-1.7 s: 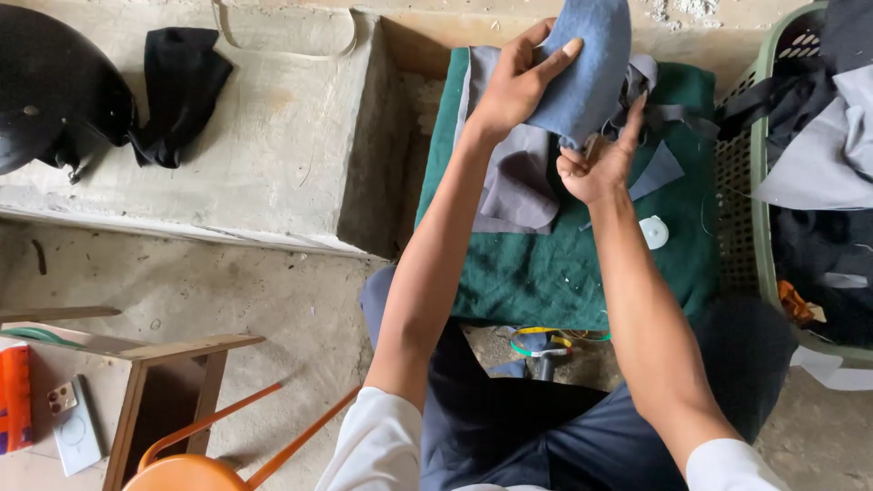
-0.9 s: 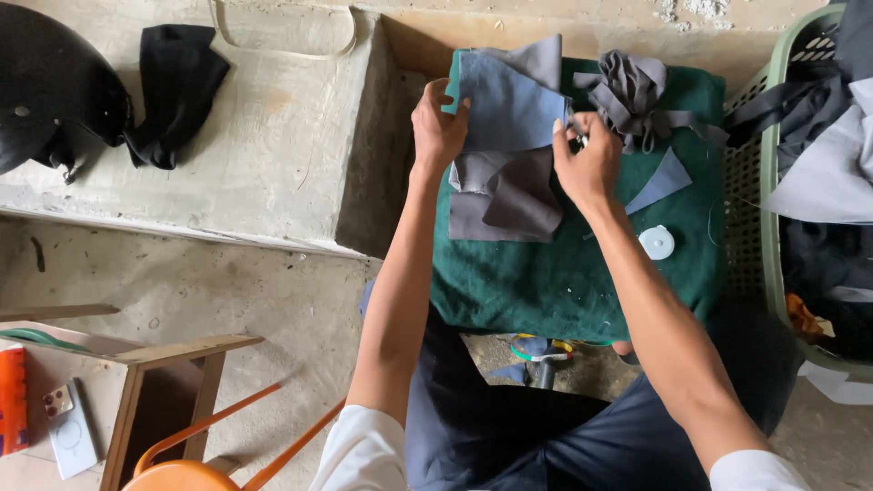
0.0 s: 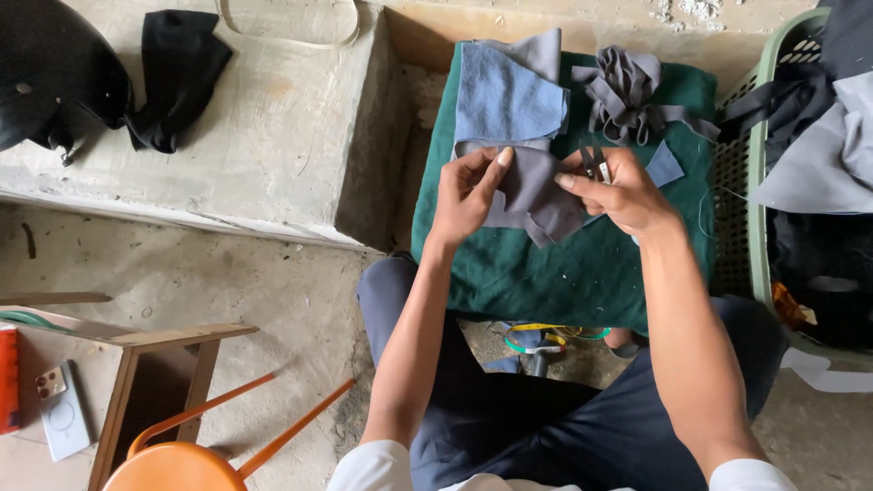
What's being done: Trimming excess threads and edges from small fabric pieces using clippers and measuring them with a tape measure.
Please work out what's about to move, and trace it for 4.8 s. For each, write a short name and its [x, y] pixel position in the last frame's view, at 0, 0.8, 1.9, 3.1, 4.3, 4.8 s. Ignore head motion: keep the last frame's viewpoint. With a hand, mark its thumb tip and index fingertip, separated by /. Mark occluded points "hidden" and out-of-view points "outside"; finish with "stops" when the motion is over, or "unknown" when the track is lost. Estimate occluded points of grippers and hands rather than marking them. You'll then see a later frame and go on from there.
thread clippers: [596, 165] [556, 229] [568, 237] [570, 186] [573, 128] [622, 206]
dark gray fabric square: [537, 191] [537, 259] [507, 265] [502, 246] [514, 268] [514, 268]
dark gray fabric square: [494, 205] [494, 205] [494, 205] [494, 205] [515, 180] [527, 232]
left hand: [509, 153]/[517, 171] [497, 237]/[477, 233] [483, 277]/[466, 245] [456, 199]/[447, 196] [523, 198]/[492, 155] [488, 238]/[491, 222]
right hand: [561, 182]/[557, 175] [529, 255]/[546, 252] [537, 266]/[550, 229] [545, 195]/[551, 202] [540, 126]/[556, 151] [574, 205]/[571, 203]

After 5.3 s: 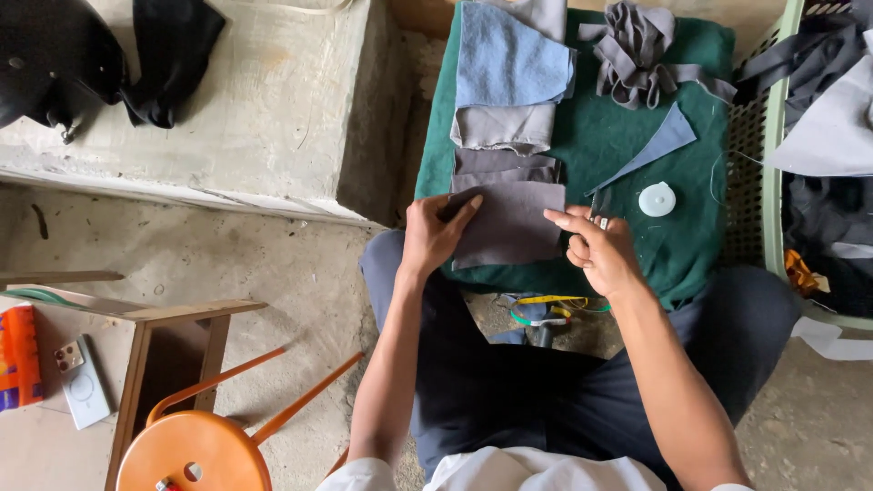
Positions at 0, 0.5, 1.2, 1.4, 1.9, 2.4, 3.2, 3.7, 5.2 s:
thread clippers: [597, 211] [580, 186] [554, 165] [552, 161] [562, 162] [550, 156] [565, 259] [571, 220] [577, 164]
dark gray fabric square: [507, 176] hidden hidden hidden hidden hidden [508, 245] [511, 247] [501, 174]
left hand: [475, 202]/[457, 229] [463, 197]/[453, 193] [466, 199]/[453, 173] [469, 195]/[456, 172] [468, 187]/[460, 172] [472, 197]/[467, 169] [478, 277]/[476, 264] [485, 243]/[468, 227] [557, 221]/[542, 170]
right hand: [557, 219]/[552, 210] [554, 187]/[557, 187] [535, 190]/[538, 161] [537, 187]/[536, 165] [546, 171]/[545, 164] [538, 186]/[540, 169] [548, 276]/[549, 260] [548, 242]/[557, 233] [568, 167]/[586, 158]

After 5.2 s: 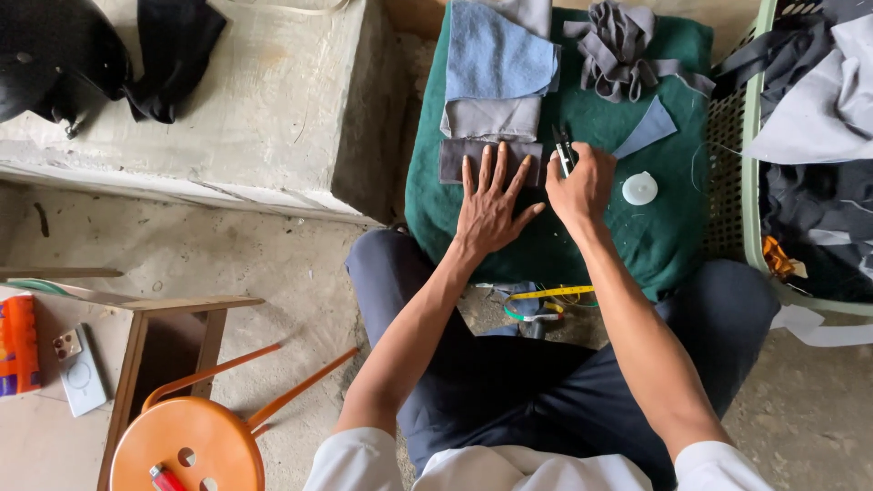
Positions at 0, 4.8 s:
multicolored tape measure: [546, 300] [553, 282]
left hand: [545, 206]/[530, 156] [604, 321]/[613, 303]
right hand: [555, 154]/[573, 146] [575, 286]/[567, 282]

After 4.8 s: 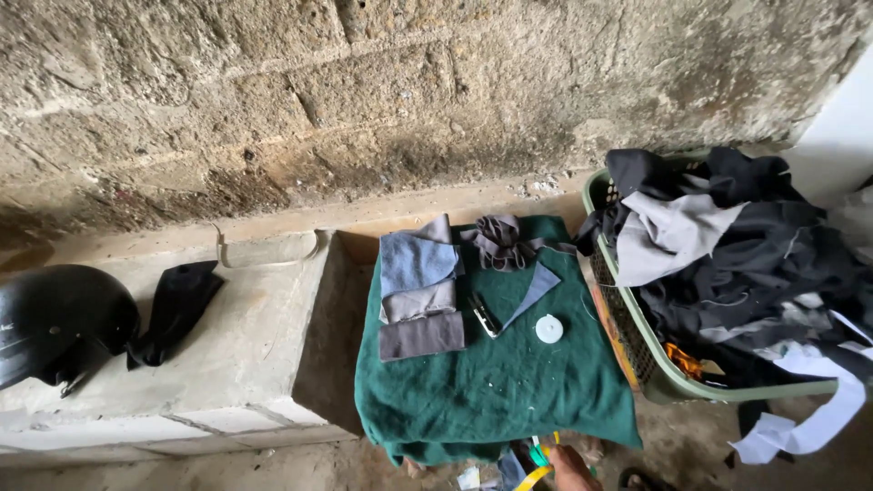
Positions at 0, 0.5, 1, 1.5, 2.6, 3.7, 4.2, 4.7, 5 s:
multicolored tape measure: [537, 461] [596, 464] outside outside [553, 337] [508, 226] [486, 313] [494, 320] [491, 322]
left hand: [580, 481]/[579, 456] outside/[543, 452] outside outside [539, 314]/[530, 325] [503, 312]/[532, 333] [486, 329]/[496, 330] [499, 358]/[492, 350] [495, 355]/[486, 353]
right hand: [558, 458]/[550, 456] outside/[581, 477] outside outside [559, 369]/[573, 389] [502, 242]/[506, 264] [496, 343]/[510, 347] [506, 365]/[534, 326] [500, 359]/[536, 318]

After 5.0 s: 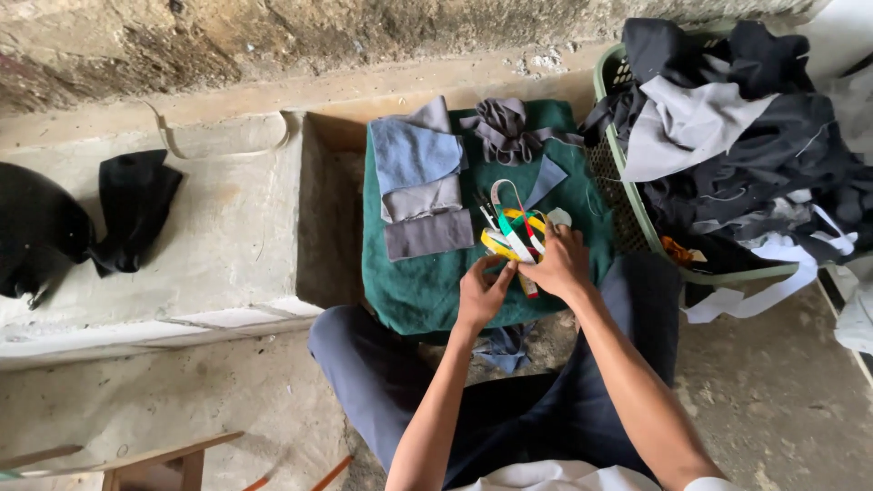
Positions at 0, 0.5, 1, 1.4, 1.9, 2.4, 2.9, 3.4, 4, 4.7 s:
multicolored tape measure: [516, 232] [539, 231] stops
light gray fabric scrap: [686, 125] [686, 125] [686, 125] [686, 125] [696, 131] [736, 99] [778, 91] [735, 160] [695, 101] [551, 152]
left hand: [516, 263]/[501, 259] [500, 264]/[491, 248] [496, 270]/[494, 253] [512, 259]/[510, 249] [536, 247]/[538, 235] [577, 234]/[575, 227] [723, 154]/[717, 88] [719, 151]/[710, 139] [707, 58]/[662, 85] [481, 111]/[465, 145]
right hand: [516, 264]/[551, 222] [664, 200]/[672, 200] [664, 218]/[701, 202] [685, 216]/[694, 204] [697, 164]/[715, 172] [819, 61]/[824, 72] [869, 13]/[871, 46] [854, 104]/[854, 106] [770, 141]/[767, 142] [647, 142]/[650, 146]

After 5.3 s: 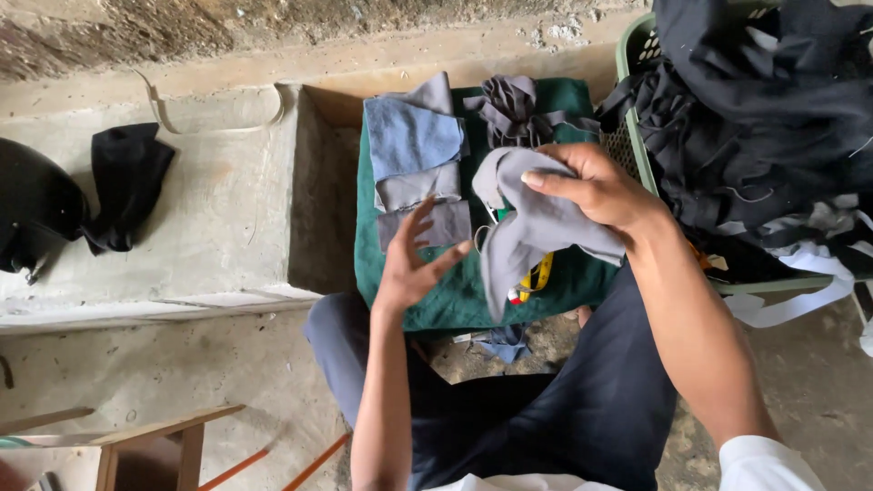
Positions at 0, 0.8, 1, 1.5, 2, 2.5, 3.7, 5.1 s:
multicolored tape measure: [532, 277] [532, 277] [532, 277] [532, 277] [532, 277] [532, 277] [510, 232] [542, 217]
light gray fabric scrap: [535, 218] [505, 210] [493, 200] [494, 203] [472, 200] [412, 212] [387, 221] [475, 223]
left hand: [474, 248]/[434, 199] [437, 158]/[402, 197] [425, 157]/[418, 205] [390, 164]/[400, 200] [393, 165]/[401, 207] [332, 151]/[333, 199] [319, 187]/[329, 207] [442, 160]/[457, 208]
right hand: [520, 181]/[524, 188] [578, 176]/[584, 186] [572, 151]/[591, 164] [562, 146]/[567, 144] [542, 142]/[550, 138] [543, 173]/[545, 175] [512, 237]/[512, 225] [508, 228]/[519, 164]

